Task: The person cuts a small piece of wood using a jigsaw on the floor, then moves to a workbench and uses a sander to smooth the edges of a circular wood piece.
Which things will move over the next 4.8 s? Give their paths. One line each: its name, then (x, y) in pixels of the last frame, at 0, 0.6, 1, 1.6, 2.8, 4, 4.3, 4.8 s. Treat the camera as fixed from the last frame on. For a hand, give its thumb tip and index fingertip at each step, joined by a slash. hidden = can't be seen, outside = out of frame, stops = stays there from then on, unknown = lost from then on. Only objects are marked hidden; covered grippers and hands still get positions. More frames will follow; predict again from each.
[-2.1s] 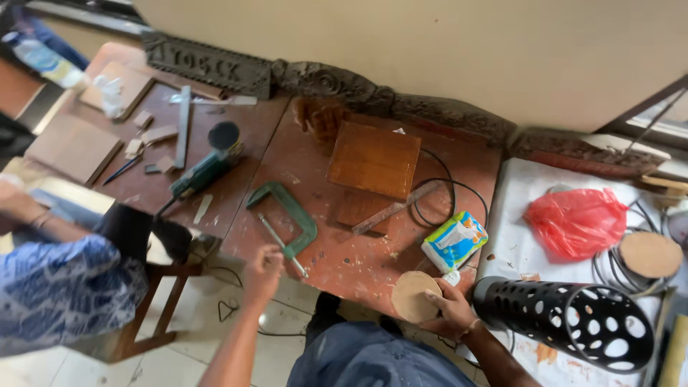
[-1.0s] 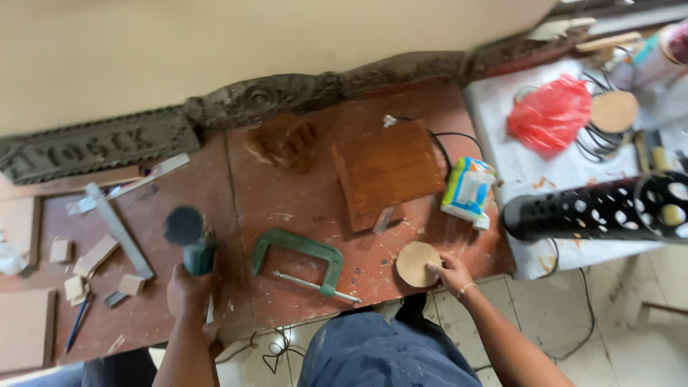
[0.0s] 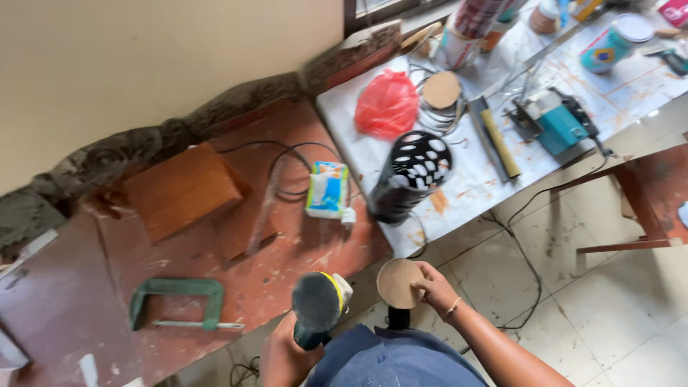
green angle grinder with sanding pad: (316, 319) (481, 235) (544, 182) (616, 152) (499, 152) (535, 118) (518, 136) (538, 119)
round wooden disc: (401, 284) (518, 262) (607, 266) (678, 170) (679, 151) (594, 106) stops
left hand: (319, 346)/(307, 329) (461, 277)/(444, 256) (512, 229)/(491, 209) (559, 196)/(550, 172) (490, 181)/(465, 183) (497, 131)/(483, 116) (477, 130)/(469, 131) (506, 140)/(494, 128)
right hand: (411, 282)/(409, 268) (534, 264)/(526, 253) (593, 229)/(575, 237) (625, 155)/(622, 147) (685, 131)/(669, 139) (610, 111)/(606, 117) stops

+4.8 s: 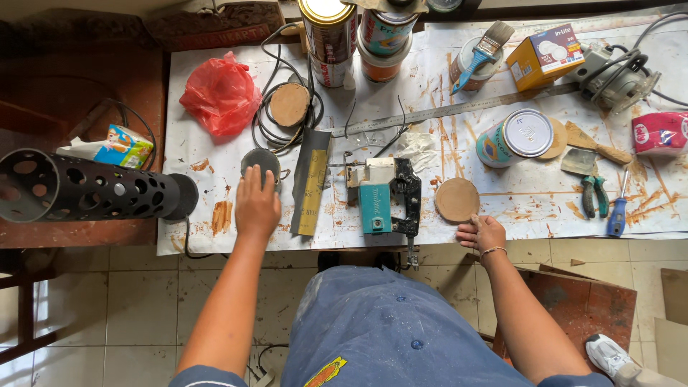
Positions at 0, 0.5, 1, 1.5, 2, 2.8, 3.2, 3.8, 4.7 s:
left hand: (274, 195)/(271, 176) (272, 173)/(268, 175) (264, 174)/(266, 165) (264, 175)/(264, 170) (254, 176)/(259, 164) (270, 176)/(260, 167) (265, 180)/(262, 167) (285, 208)/(269, 172) (279, 177)/(273, 151)

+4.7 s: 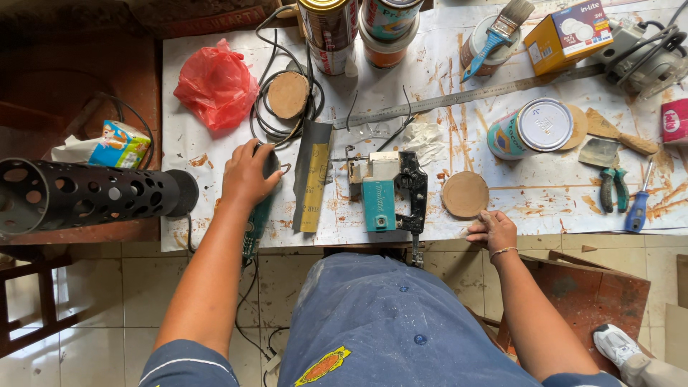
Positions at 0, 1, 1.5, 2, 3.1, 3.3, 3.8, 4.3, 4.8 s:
left hand: (280, 175)/(273, 147) (274, 175)/(269, 149) (279, 188)/(271, 162) (281, 197)/(270, 169) (278, 195)/(273, 177) (293, 225)/(292, 207) (325, 270)/(329, 261) (332, 264)/(338, 258) (333, 232)/(340, 229)
right hand: (482, 212)/(483, 216) (482, 211)/(483, 215) (481, 211)/(483, 215) (481, 211)/(482, 215) (482, 212)/(483, 216) (483, 207)/(482, 213) (456, 209)/(493, 191) (486, 196)/(498, 192) (485, 206)/(493, 199)

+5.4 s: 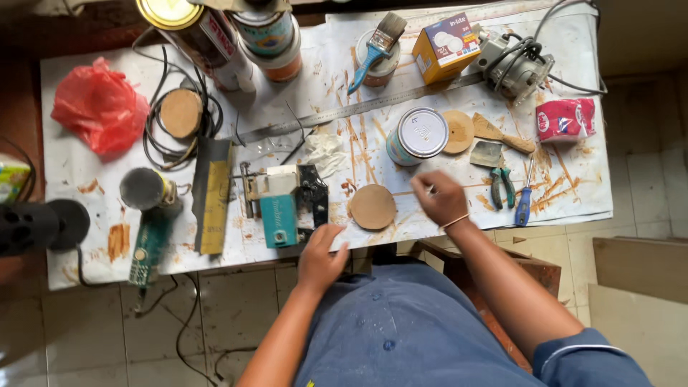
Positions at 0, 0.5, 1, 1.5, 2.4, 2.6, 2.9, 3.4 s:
small teal paint can with white lid: (417, 137) (415, 138) (417, 166) stops
left hand: (349, 245)/(344, 227) (381, 232)/(365, 187) (378, 235)/(359, 193) (378, 228)/(358, 190) (380, 230)/(350, 188) stops
right hand: (413, 182)/(417, 179) (412, 162)/(419, 110) (419, 194)/(415, 142) (404, 150)/(413, 144) (399, 143)/(414, 145) (403, 140)/(413, 144) (402, 139)/(411, 142) (397, 139)/(410, 139)

